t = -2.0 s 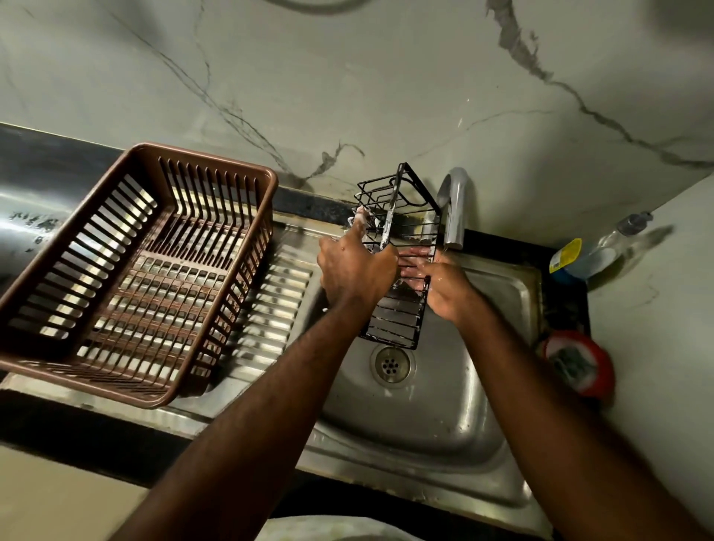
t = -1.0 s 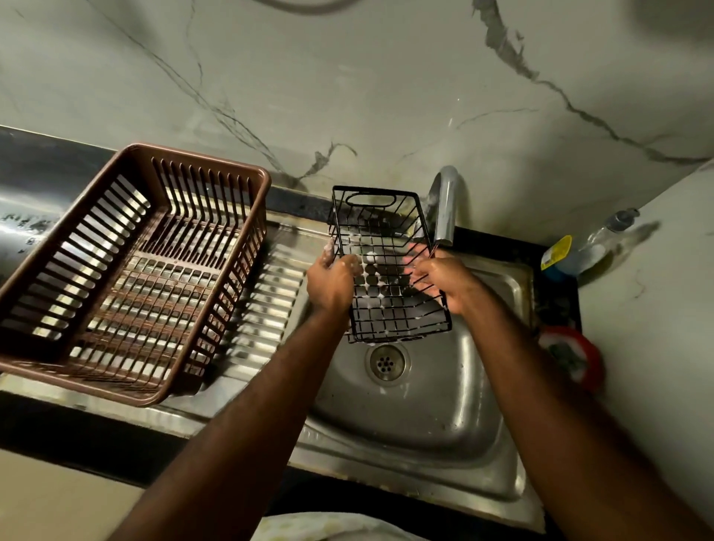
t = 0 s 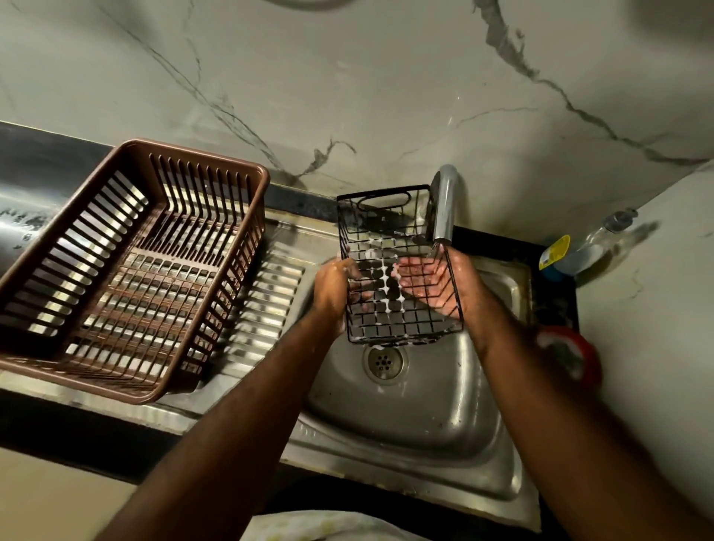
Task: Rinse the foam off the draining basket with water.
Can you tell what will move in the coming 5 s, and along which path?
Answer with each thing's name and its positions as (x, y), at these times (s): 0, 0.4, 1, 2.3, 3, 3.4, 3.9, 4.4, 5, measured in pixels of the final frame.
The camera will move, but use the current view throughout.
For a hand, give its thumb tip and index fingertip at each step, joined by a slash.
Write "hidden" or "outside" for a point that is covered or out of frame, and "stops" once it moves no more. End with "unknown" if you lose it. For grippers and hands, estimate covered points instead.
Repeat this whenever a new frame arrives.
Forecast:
black wire draining basket: (397, 268) (407, 286) (407, 297) (421, 280) (423, 271) (418, 272) (424, 276) (419, 262) (427, 255)
left hand: (355, 280)/(361, 270) (364, 287)/(376, 276) (367, 285)/(375, 280) (372, 263)/(379, 263) (375, 258)/(376, 237) (373, 266)/(378, 241) (375, 273)/(380, 262) (376, 264)/(372, 231) (381, 262)/(379, 231)
right hand: (434, 241)/(401, 264) (453, 255)/(423, 259) (440, 270)/(411, 273) (466, 250)/(420, 263) (470, 237)/(416, 263) (462, 235)/(420, 253) (471, 237)/(421, 264) (462, 240)/(416, 265) (469, 242)/(424, 259)

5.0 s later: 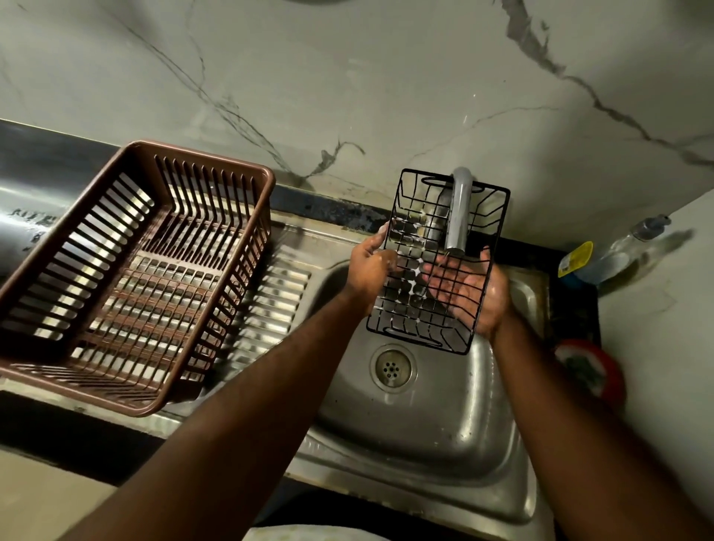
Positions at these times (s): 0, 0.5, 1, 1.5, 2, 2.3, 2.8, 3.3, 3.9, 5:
black wire draining basket: (438, 262) (438, 262) (434, 265) (419, 303) (419, 323) (414, 292) (407, 278) (370, 262) (384, 256) (370, 255)
left hand: (389, 270)/(388, 236) (391, 266)/(388, 232) (386, 269)/(394, 237) (373, 281)/(384, 282) (374, 303)/(385, 295) (367, 288)/(378, 282) (363, 282)/(343, 255) (357, 285)/(322, 266) (367, 256)/(324, 239) (354, 263)/(323, 255)
right hand: (483, 249)/(435, 265) (469, 265)/(421, 298) (454, 275)/(421, 304) (487, 253)/(438, 257) (470, 280)/(428, 291) (443, 295)/(401, 327) (462, 281)/(428, 293) (437, 286)/(419, 293) (420, 265)/(418, 274) (410, 299)/(400, 298)

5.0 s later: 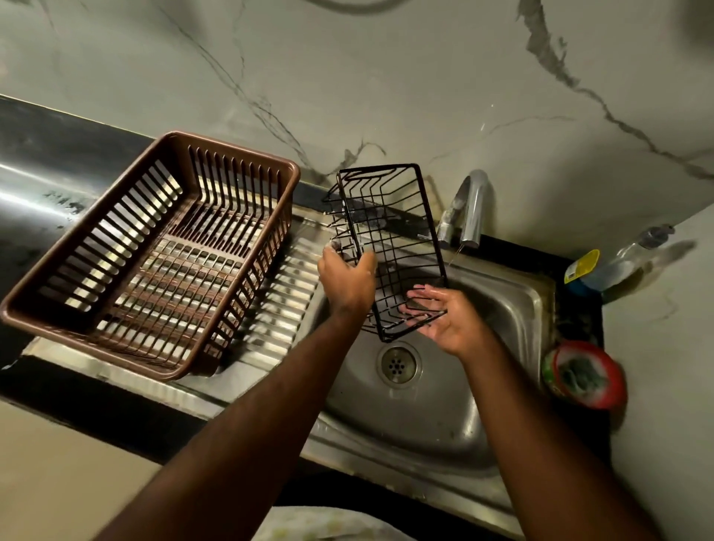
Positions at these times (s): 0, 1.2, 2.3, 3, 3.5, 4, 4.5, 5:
black wire draining basket: (387, 248) (409, 239) (398, 218) (408, 230) (407, 238) (416, 234) (421, 240) (421, 245)
left hand: (374, 251)/(343, 245) (407, 285)/(344, 246) (409, 268)/(344, 235) (405, 271)/(377, 246) (407, 275)/(383, 253) (411, 261)/(395, 255) (405, 264)/(394, 258) (408, 269)/(400, 260)
right hand: (421, 293)/(411, 292) (438, 275)/(443, 267) (422, 282)/(426, 263) (434, 283)/(434, 269) (454, 270)/(436, 269) (485, 256)/(454, 259) (494, 261)/(463, 258) (498, 262)/(460, 262)

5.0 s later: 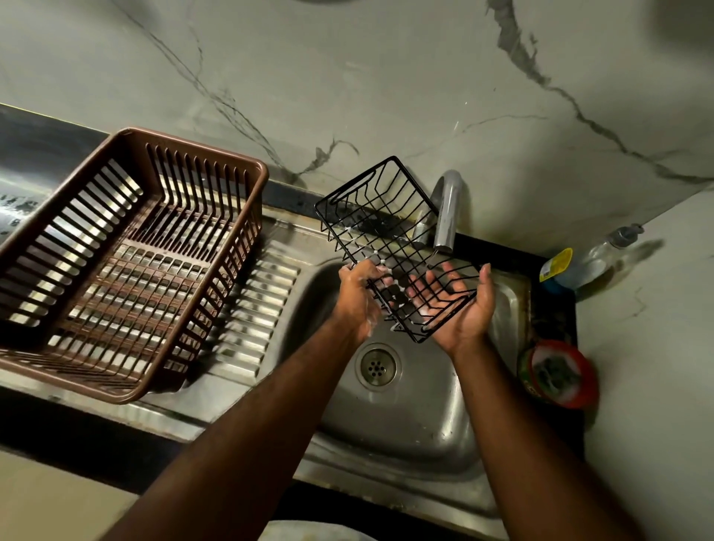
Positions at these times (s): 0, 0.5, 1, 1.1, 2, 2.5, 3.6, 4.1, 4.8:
black wire draining basket: (396, 248) (398, 238) (379, 240) (379, 243) (383, 244) (385, 241) (374, 252) (404, 280) (448, 314)
left hand: (382, 274)/(374, 263) (385, 270)/(366, 252) (372, 276)/(350, 249) (374, 278)/(344, 252) (378, 278)/(347, 249) (385, 273)/(346, 246) (351, 268)/(348, 259) (361, 258)/(384, 285) (391, 239)/(416, 272)
right hand: (473, 265)/(436, 263) (446, 285)/(438, 278) (430, 279)/(433, 249) (418, 257)/(421, 236) (400, 267)/(411, 259) (394, 301)/(390, 300) (431, 270)/(431, 261) (440, 286)/(435, 255) (487, 320)/(475, 301)

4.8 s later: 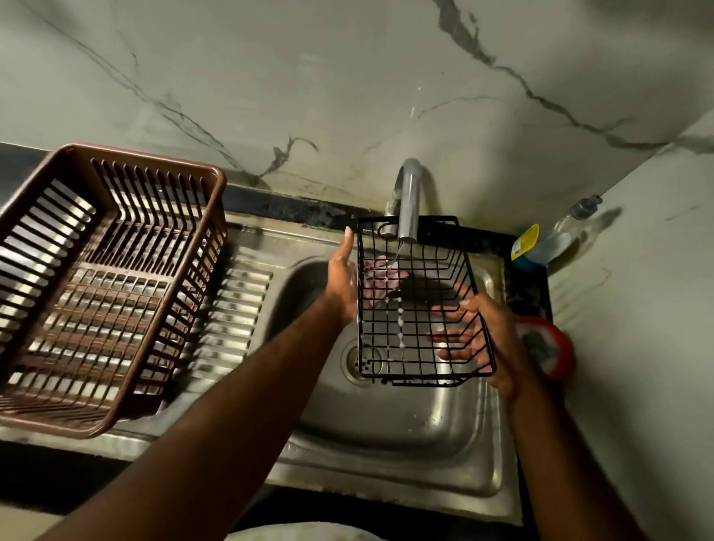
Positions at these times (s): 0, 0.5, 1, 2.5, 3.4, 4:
black wire draining basket: (422, 303) (419, 312) (424, 322) (434, 314) (444, 306) (462, 308)
left hand: (358, 234)/(387, 265) (369, 249)/(403, 271) (373, 241)/(417, 271) (401, 251)/(423, 263) (395, 244)/(428, 265) (400, 229)/(413, 234)
right hand: (460, 306)/(447, 288) (459, 318)/(463, 294) (459, 329)/(481, 293) (464, 314)/(499, 286) (473, 307)/(513, 279) (493, 318)/(537, 287)

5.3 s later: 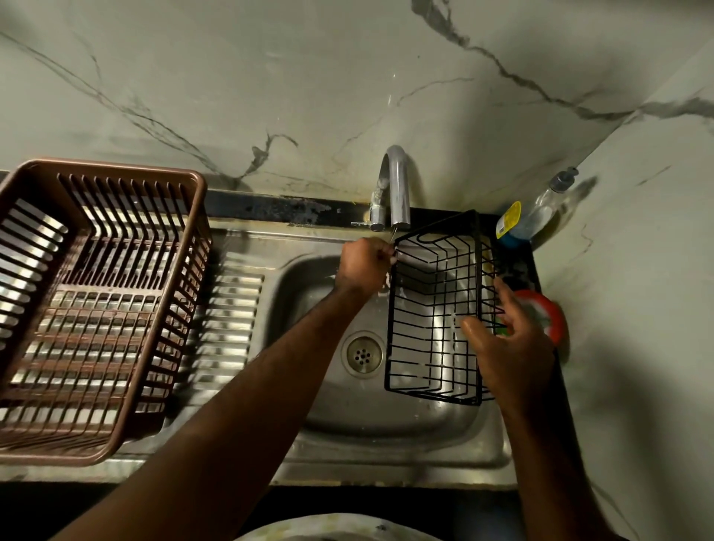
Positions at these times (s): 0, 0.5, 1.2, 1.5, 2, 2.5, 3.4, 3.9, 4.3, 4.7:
black wire draining basket: (443, 310) (429, 307) (424, 311) (415, 309) (411, 302) (404, 300) (414, 287) (403, 282) (414, 267) (417, 267)
left hand: (386, 257)/(392, 256) (390, 238)/(407, 250) (373, 216)/(407, 257) (362, 216)/(385, 256) (362, 209)/(374, 248) (343, 208)/(373, 253) (360, 202)/(396, 242) (352, 211)/(384, 238) (363, 237)/(392, 258) (355, 217)/(398, 257)
right hand: (464, 314)/(506, 274) (460, 319)/(482, 278) (467, 317)/(466, 291) (457, 313)/(451, 289) (449, 310)/(440, 284) (443, 311)/(434, 282) (455, 300)/(454, 272) (446, 303)/(451, 265) (456, 288)/(464, 254) (462, 287)/(473, 251)

